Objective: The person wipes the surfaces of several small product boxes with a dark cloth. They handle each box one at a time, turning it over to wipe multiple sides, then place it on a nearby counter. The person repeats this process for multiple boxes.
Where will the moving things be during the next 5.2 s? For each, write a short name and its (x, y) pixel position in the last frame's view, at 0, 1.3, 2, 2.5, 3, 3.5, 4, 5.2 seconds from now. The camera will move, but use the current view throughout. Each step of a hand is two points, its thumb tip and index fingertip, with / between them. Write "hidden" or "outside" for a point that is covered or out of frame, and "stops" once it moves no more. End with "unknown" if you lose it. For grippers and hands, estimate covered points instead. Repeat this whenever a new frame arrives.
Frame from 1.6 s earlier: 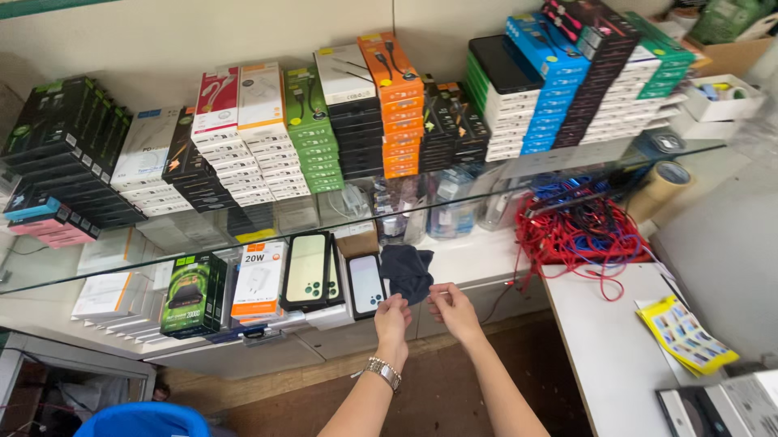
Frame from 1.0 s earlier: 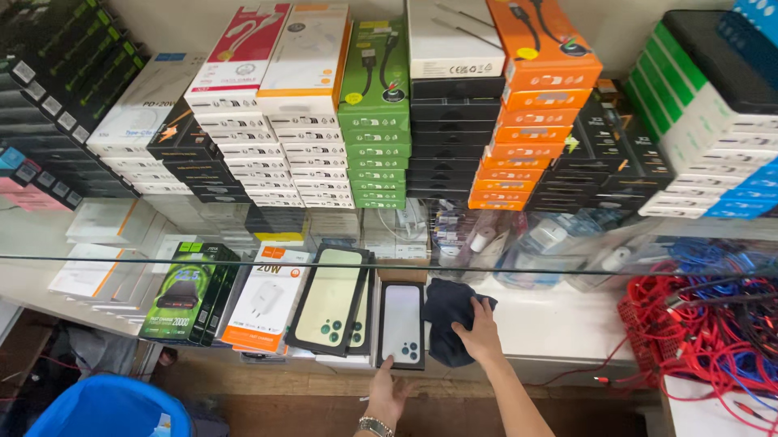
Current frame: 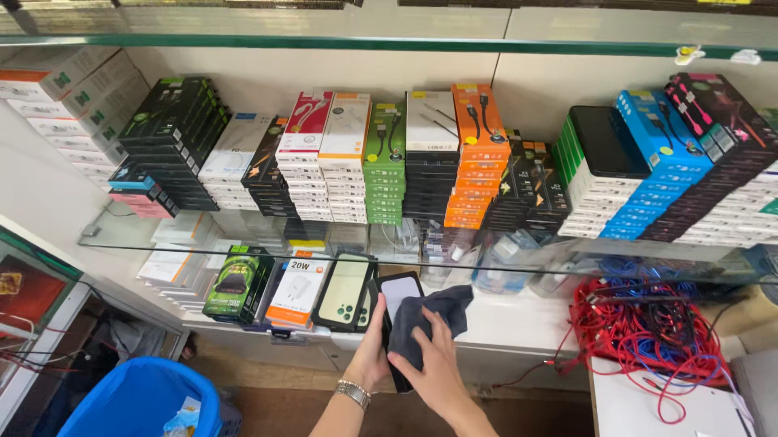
dark cloth: (425, 318) (393, 319) (408, 308) (404, 352) (418, 318) (391, 334) (383, 328) (444, 323)
black iPhone box with pale blue phone picture: (402, 318) (379, 343) (374, 375) (336, 317) (350, 321) (351, 318) (377, 332) (396, 335)
left hand: (380, 299)/(416, 310) (391, 360)/(378, 338) (377, 337)/(375, 333) (306, 295)/(316, 292) (323, 299)/(328, 295) (332, 291)/(339, 288) (349, 285)/(372, 290) (390, 364)/(390, 321)
right hand: (394, 358)/(412, 333) (396, 310)/(401, 302) (416, 294)/(409, 288) (409, 337)/(406, 325) (422, 302)/(424, 293) (391, 343)/(407, 316) (371, 347)/(380, 317) (436, 318)/(431, 306)

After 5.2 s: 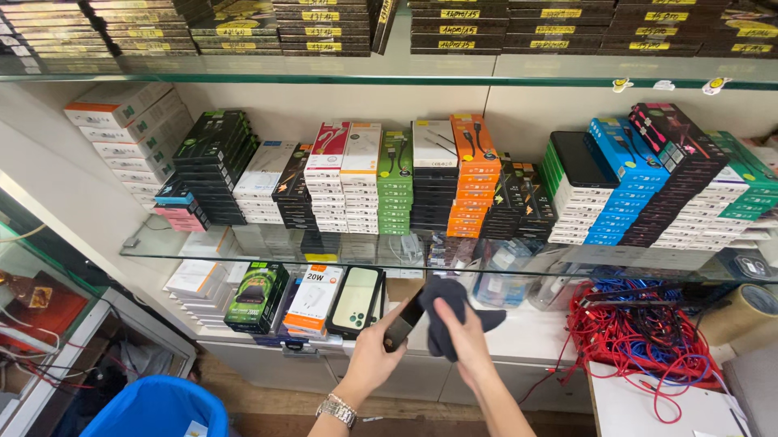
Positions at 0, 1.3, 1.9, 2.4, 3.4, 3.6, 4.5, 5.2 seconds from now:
dark cloth: (446, 310) (399, 289) (410, 298) (391, 331) (400, 285) (379, 319) (391, 309) (381, 334)
black iPhone box with pale blue phone picture: (405, 322) (391, 358) (387, 329) (361, 303) (380, 339) (358, 307) (375, 318) (358, 306)
left hand: (400, 348)/(399, 312) (370, 311)/(398, 319) (382, 297)/(379, 297) (356, 281)/(380, 287) (345, 292)/(380, 297) (327, 277)/(367, 281) (358, 286)/(390, 291) (318, 285)/(353, 276)
right hand: (439, 305)/(434, 298) (388, 304)/(405, 274) (398, 302)/(403, 300) (375, 355)/(389, 312) (393, 288)/(409, 266) (359, 356)/(368, 312) (373, 325)/(391, 295) (382, 361)/(381, 331)

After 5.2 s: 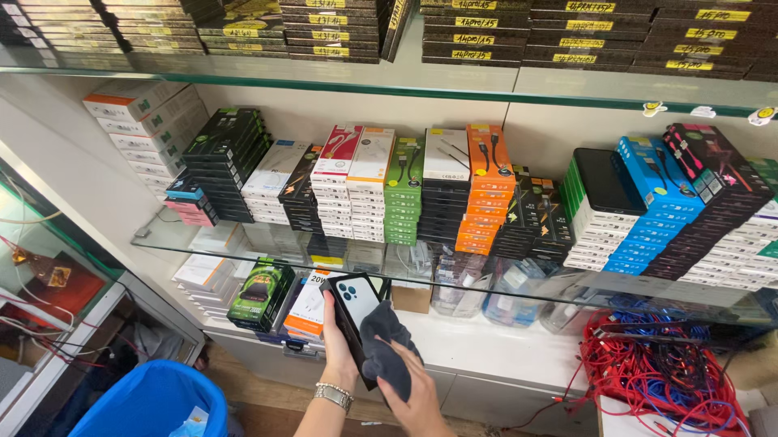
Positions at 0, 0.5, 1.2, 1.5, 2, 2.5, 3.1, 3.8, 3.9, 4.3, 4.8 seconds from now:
dark cloth: (385, 345) (437, 333) (447, 336) stops
black iPhone box with pale blue phone picture: (360, 322) (395, 342) (429, 352) (478, 381) outside outside outside outside outside hidden hidden
black iPhone box with pale green phone picture: (378, 284) (378, 284) (378, 284) (378, 284) (378, 284) (378, 284) (378, 284) (378, 284) (378, 284) (378, 284) (362, 309)
left hand: (323, 292)/(360, 285) (360, 307)/(385, 310) (414, 321)/(415, 323) (460, 344)/(460, 347) outside outside outside outside outside (487, 435)/outside (364, 352)/(359, 352)
right hand: (381, 379)/(384, 346) (444, 319)/(436, 327) (443, 336)/(434, 335) (496, 365)/(487, 360) outside outside outside outside outside outside (408, 359)/(405, 354)

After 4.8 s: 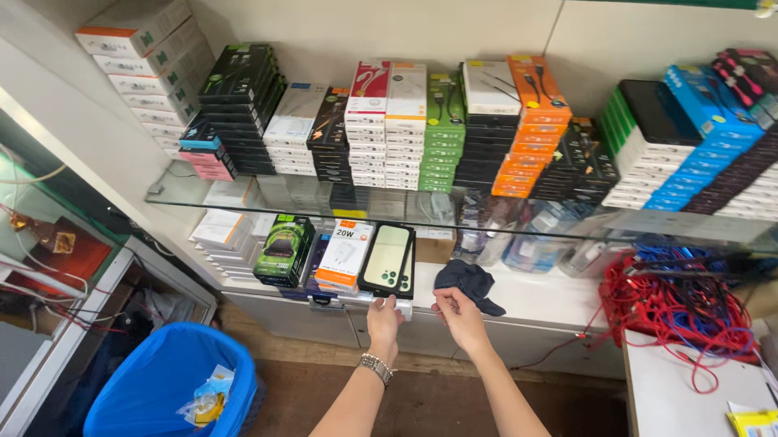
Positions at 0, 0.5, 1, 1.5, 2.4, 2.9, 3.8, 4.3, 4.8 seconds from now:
dark cloth: (467, 282) (457, 288) (455, 299) (405, 267) (411, 270) (406, 267) (434, 267) (430, 245) (420, 248)
black iPhone box with pale green phone picture: (387, 257) (381, 266) (382, 268) (393, 289) (392, 299) (406, 298) (392, 306) (391, 302) (390, 312)
left hand: (392, 297)/(385, 298) (373, 288)/(364, 303) (377, 288)/(367, 294) (384, 273)/(391, 271) (403, 319)/(387, 289) (418, 320)/(404, 287) (358, 301)/(362, 301) (369, 294)/(366, 290) (370, 304)/(365, 300)
right hand: (439, 299)/(435, 296) (437, 282)/(454, 269) (448, 295)/(459, 280) (407, 279)/(415, 250) (406, 268)/(409, 257) (408, 264)/(411, 257) (434, 247)/(417, 265) (412, 272)/(434, 240) (418, 256)/(422, 243)

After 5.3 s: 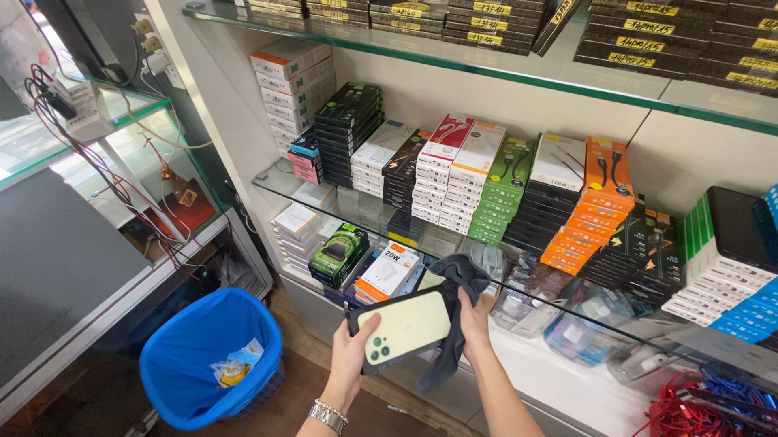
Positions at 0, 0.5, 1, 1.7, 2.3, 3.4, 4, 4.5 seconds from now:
dark cloth: (457, 291) (435, 294) (434, 299) (438, 307) (480, 318) (459, 296) (422, 300) (430, 287)
black iPhone box with pale green phone picture: (401, 328) (403, 346) (404, 344) (402, 328) (418, 347) (415, 341) (403, 343) (406, 320)
left hand: (378, 317)/(377, 318) (406, 326)/(405, 305) (405, 328)/(399, 306) (399, 308)/(396, 292) (409, 327)/(413, 318) (402, 370)/(404, 343) (406, 360)/(401, 330) (401, 342)/(391, 315)
right hand: (460, 291)/(457, 289) (425, 307)/(436, 285) (438, 296)/(442, 290) (423, 309)/(430, 299) (456, 313)/(463, 301) (450, 293)/(470, 290) (410, 301)/(416, 300) (429, 290)/(432, 284)

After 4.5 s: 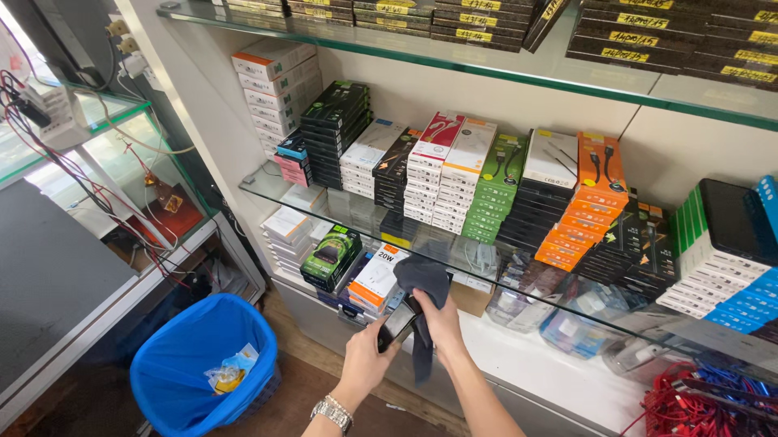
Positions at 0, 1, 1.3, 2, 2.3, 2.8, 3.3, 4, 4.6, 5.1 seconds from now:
dark cloth: (422, 289) (435, 277) (401, 288) (462, 331) stops
black iPhone box with pale green phone picture: (399, 323) (397, 349) (397, 337) (418, 315) (440, 313) (495, 345) outside outside hidden hidden
left hand: (395, 345)/(384, 319) (373, 294)/(408, 308) (370, 280)/(400, 285) (382, 280)/(409, 294) (426, 280)/(429, 292) (469, 316)/(474, 331) (535, 401)/(539, 418) outside outside outside
right hand: (421, 291)/(424, 285) (427, 274)/(423, 268) (390, 304)/(398, 289) (450, 328)/(466, 338) (451, 301)/(454, 309) (505, 349)/(508, 341) outside outside unknown

